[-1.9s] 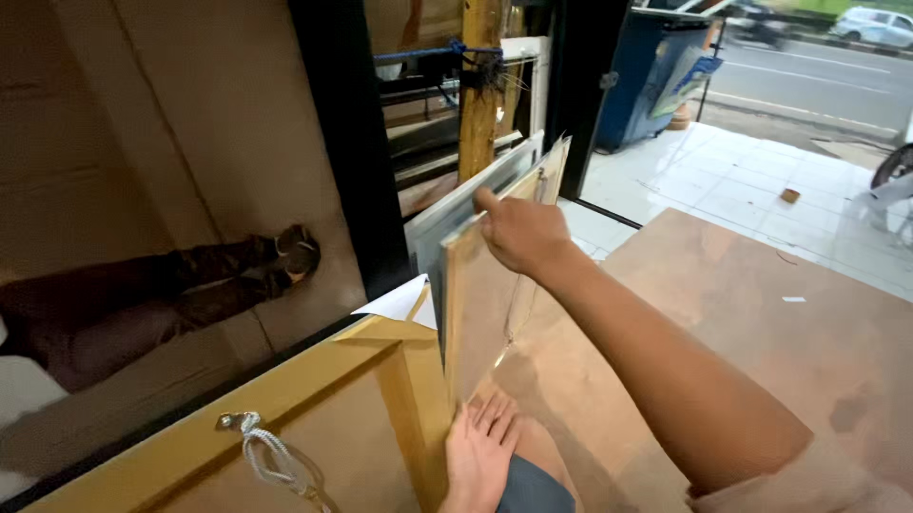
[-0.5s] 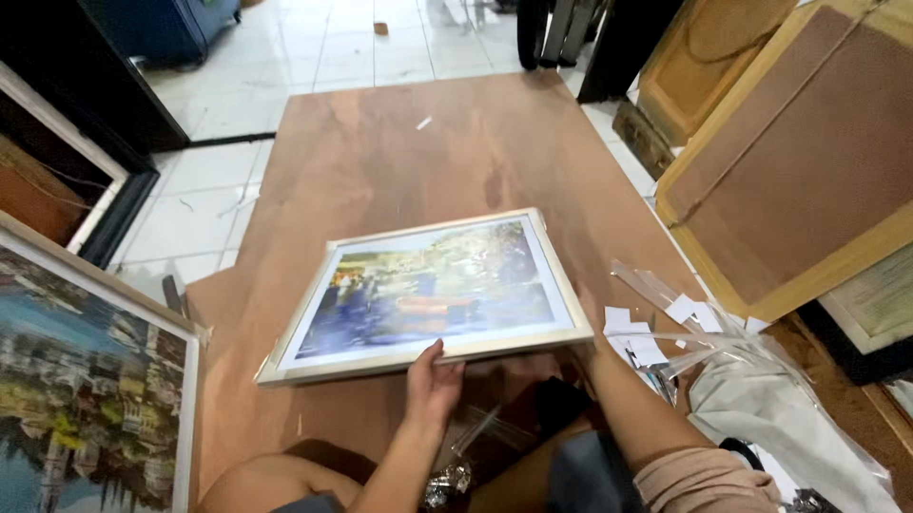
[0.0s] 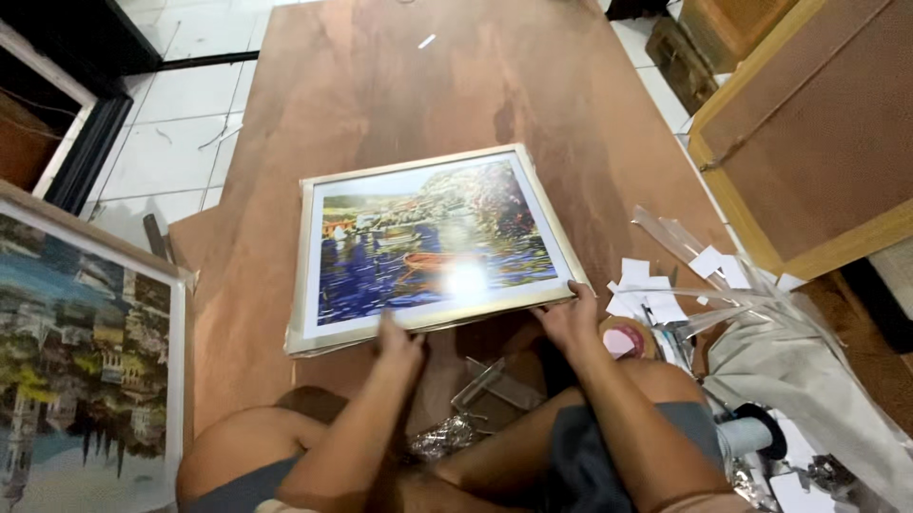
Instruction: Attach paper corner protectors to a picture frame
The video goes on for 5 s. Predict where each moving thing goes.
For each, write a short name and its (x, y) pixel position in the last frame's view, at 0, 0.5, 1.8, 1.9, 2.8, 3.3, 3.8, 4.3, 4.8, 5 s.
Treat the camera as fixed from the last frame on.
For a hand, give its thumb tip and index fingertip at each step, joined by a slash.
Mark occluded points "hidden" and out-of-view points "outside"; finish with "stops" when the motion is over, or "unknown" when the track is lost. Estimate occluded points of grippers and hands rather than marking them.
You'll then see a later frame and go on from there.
clear plastic strip: (442, 322) (452, 320) (443, 319) (441, 320) (445, 317) (445, 312) (443, 306) (450, 282) (457, 283) (452, 317)
left hand: (381, 302)/(391, 309) (373, 327)/(389, 336) (365, 332)/(364, 335) (366, 332)/(364, 336) (356, 368)/(355, 331) (353, 326)/(351, 327) (354, 320)/(351, 321) (354, 302)/(353, 303) (350, 310)/(348, 311) (325, 368)/(327, 363)
right hand: (568, 276)/(558, 272) (560, 289)/(558, 298) (562, 290)/(552, 295) (562, 290)/(553, 295) (537, 306)/(533, 292) (539, 290)/(543, 288) (535, 285)/(544, 283) (546, 270)/(554, 268) (567, 257)/(571, 254) (572, 280)/(565, 275)

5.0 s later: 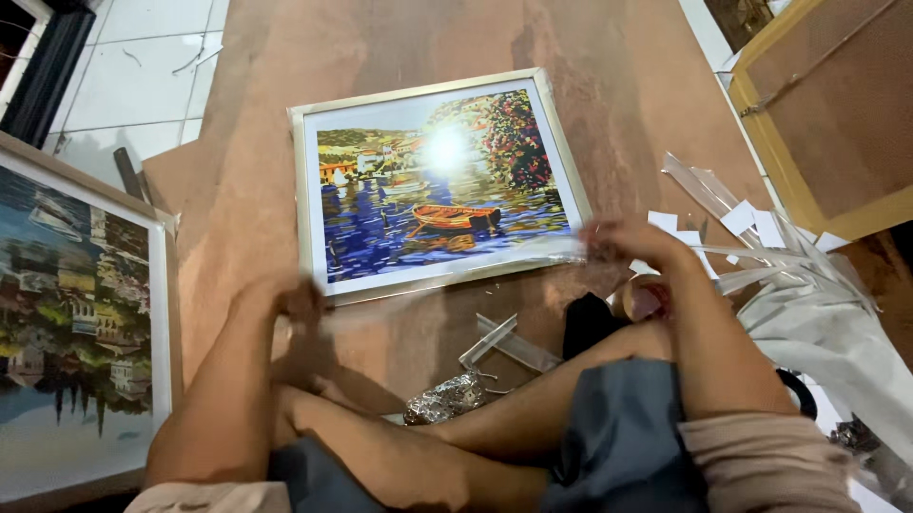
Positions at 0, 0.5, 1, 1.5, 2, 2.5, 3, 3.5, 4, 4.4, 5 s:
gold-framed boat picture: (434, 182) (439, 186) (432, 184) (445, 161) (451, 158) (445, 163) (445, 174) (457, 173) stops
clear plastic strip: (454, 279) (444, 337) stops
clear plastic strip: hidden hidden hidden hidden hidden (442, 274) (463, 285) (476, 280) stops
left hand: (314, 330)/(316, 324) (339, 306)/(297, 305) (319, 262)/(305, 237) (426, 309)/(418, 293) (380, 266)/(366, 231) (391, 295)/(394, 267) (402, 291)/(396, 288) (430, 310)/(432, 287) (429, 305)/(439, 277) (427, 291)/(429, 286) (419, 288)/(419, 280)
right hand: (586, 239)/(578, 234) (558, 264)/(602, 259) (561, 266)/(560, 269) (535, 234)/(544, 231) (542, 235)/(559, 206) (520, 284)/(516, 273) (537, 281)/(537, 278) (541, 285)/(537, 265) (512, 282)/(512, 273) (508, 276)/(515, 268) (527, 271)/(527, 266)

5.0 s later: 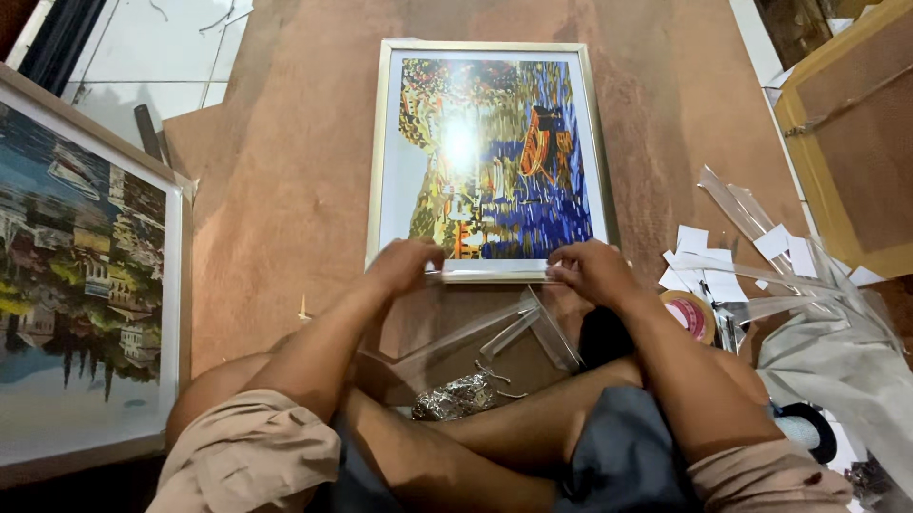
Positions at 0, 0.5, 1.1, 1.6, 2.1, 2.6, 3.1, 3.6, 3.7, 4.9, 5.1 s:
black cloth: (602, 336) (602, 336) (602, 336) (602, 336) (602, 336) (587, 278) (543, 288) (563, 301) (571, 302) (471, 299) (583, 331)
clear plastic strip: (465, 332) (465, 332) (465, 332) (465, 332) (465, 332) (480, 310) (492, 345) (411, 336) stops
clear plastic strip: (494, 271) (488, 267) (486, 261) (482, 253) (485, 380) (479, 391) stops
left hand: (438, 276)/(439, 269) (421, 266)/(419, 265) (420, 258)/(411, 256) (416, 244)/(412, 240) (336, 368)/(350, 369) (438, 336)/(445, 304) (429, 368)/(417, 347) (419, 322)/(396, 302) (384, 302)/(374, 297) (375, 282)/(362, 271) (375, 271)/(360, 245)
right hand: (552, 271)/(552, 267) (551, 258)/(558, 261) (550, 249)/(566, 254) (549, 246)/(567, 251) (587, 298)/(608, 301) (579, 258)/(598, 261) (535, 288)/(531, 282) (559, 288)/(550, 286) (565, 290)/(554, 281) (489, 292)/(475, 281) (581, 290)/(578, 286)

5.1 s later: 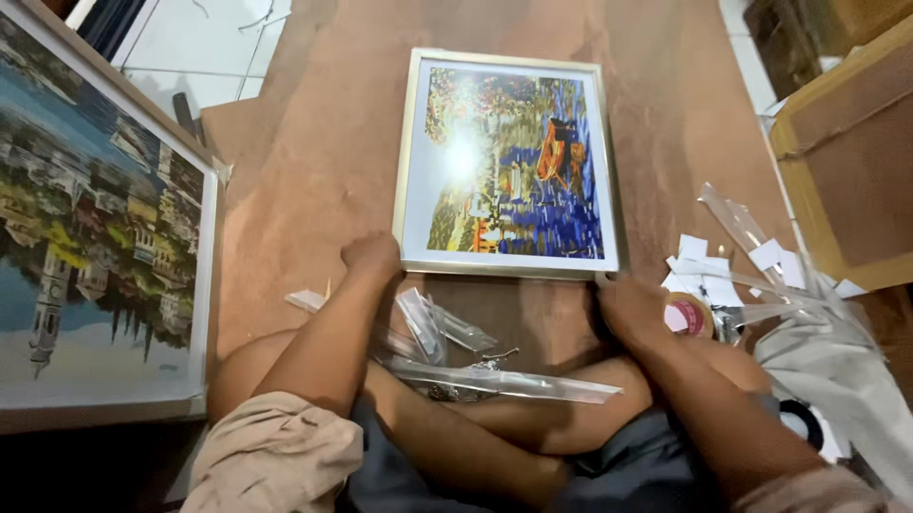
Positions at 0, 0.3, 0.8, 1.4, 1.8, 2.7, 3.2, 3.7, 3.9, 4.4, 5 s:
gold-framed boat picture: (506, 162) (509, 167) (496, 161) (468, 153) (467, 159) (474, 163) (474, 164) (473, 164) (472, 164) (478, 166) (487, 170)
black cloth: (602, 311) (577, 322) stops
clear plastic strip: hidden hidden hidden hidden (459, 248) (475, 253) (472, 255) (460, 257) (461, 254) (523, 260) (511, 261)
left hand: (395, 262)/(382, 238) (413, 242)/(396, 217) (414, 247)/(398, 250) (420, 231)/(401, 202) (439, 273)/(443, 240) (443, 272)/(446, 249) (449, 274)/(448, 248) (554, 272)/(553, 265) (553, 263)/(550, 262) (507, 265)/(507, 260) (503, 266)/(496, 259)
right hand: (591, 288)/(587, 285) (528, 300)/(542, 294) (568, 259)/(567, 262) (518, 288)/(512, 268) (587, 266)/(606, 248) (589, 270)/(590, 285) (594, 261)/(597, 260) (593, 261)/(595, 259) (584, 251)/(601, 233) (570, 262)/(567, 263) (555, 268)/(548, 260)

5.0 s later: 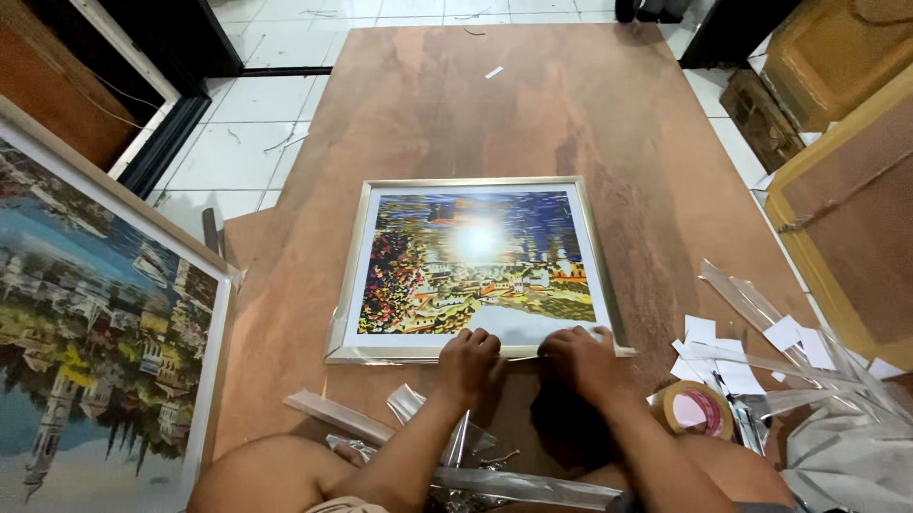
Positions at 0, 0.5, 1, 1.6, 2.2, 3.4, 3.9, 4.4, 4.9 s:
clear plastic strip: (506, 352) (505, 353) (491, 350) (480, 348) (473, 343) (474, 301) (434, 444) (446, 441) (446, 441)
left hand: (499, 357)/(491, 351) (486, 357)/(478, 357) (444, 364)/(442, 355) (399, 357)/(403, 352) (380, 340)/(379, 334) (362, 293)/(353, 294) (326, 360)/(318, 353) (404, 340)/(372, 318) (413, 330)/(396, 311)
right hand: (551, 358)/(543, 350) (537, 351)/(541, 347) (530, 348)/(535, 345) (545, 346)/(546, 342) (553, 338)/(563, 335) (582, 313)/(584, 307) (547, 383)/(556, 398) (584, 316)/(588, 310) (487, 397)/(510, 332)

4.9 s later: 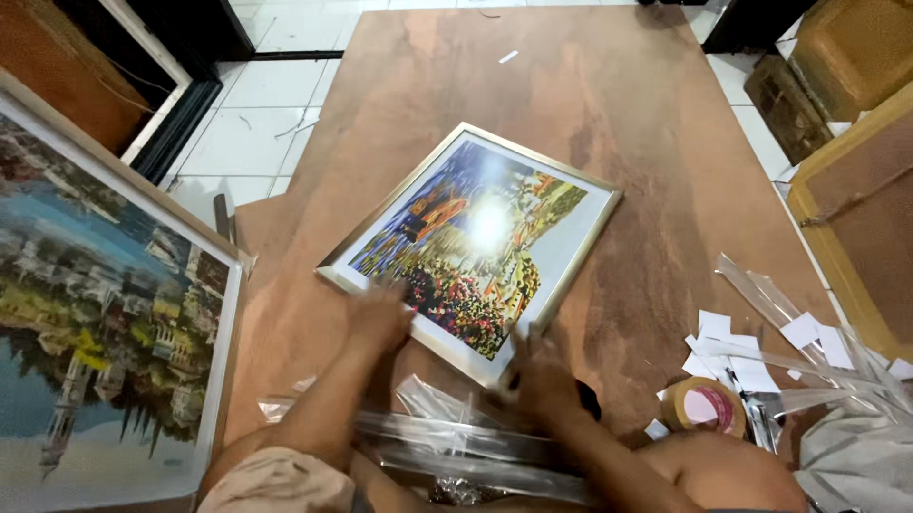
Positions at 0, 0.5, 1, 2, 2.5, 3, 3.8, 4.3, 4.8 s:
gold-framed boat picture: (472, 245) (476, 235) (480, 238) (488, 239) stops
clear plastic strip: (471, 463) (471, 463) (471, 463) (471, 463) (471, 463) (471, 463) (471, 463) (435, 451) (496, 406)
clear plastic strip: (442, 432) (442, 432) (442, 432) (442, 432) (442, 432) (442, 432) (442, 432) (417, 424) (498, 384)
clear plastic strip: hidden (482, 338) (498, 342) (496, 342) (497, 340) (483, 336) (482, 315) (436, 426) (498, 382)
left hand: (420, 318)/(403, 298) (457, 365)/(441, 325) (462, 359)/(462, 331) (474, 361)/(473, 343) (464, 337)/(467, 337) (431, 335)/(430, 332) (404, 310)/(401, 311) (417, 364)/(416, 345) (483, 408)/(477, 394)
right hand: (493, 385)/(518, 321) (550, 353)/(547, 339) (546, 342)/(548, 338) (516, 344)/(522, 340) (520, 334)/(529, 331) (531, 330)/(538, 328) (554, 318)/(567, 318) (485, 461)/(495, 408) (528, 384)/(528, 391)

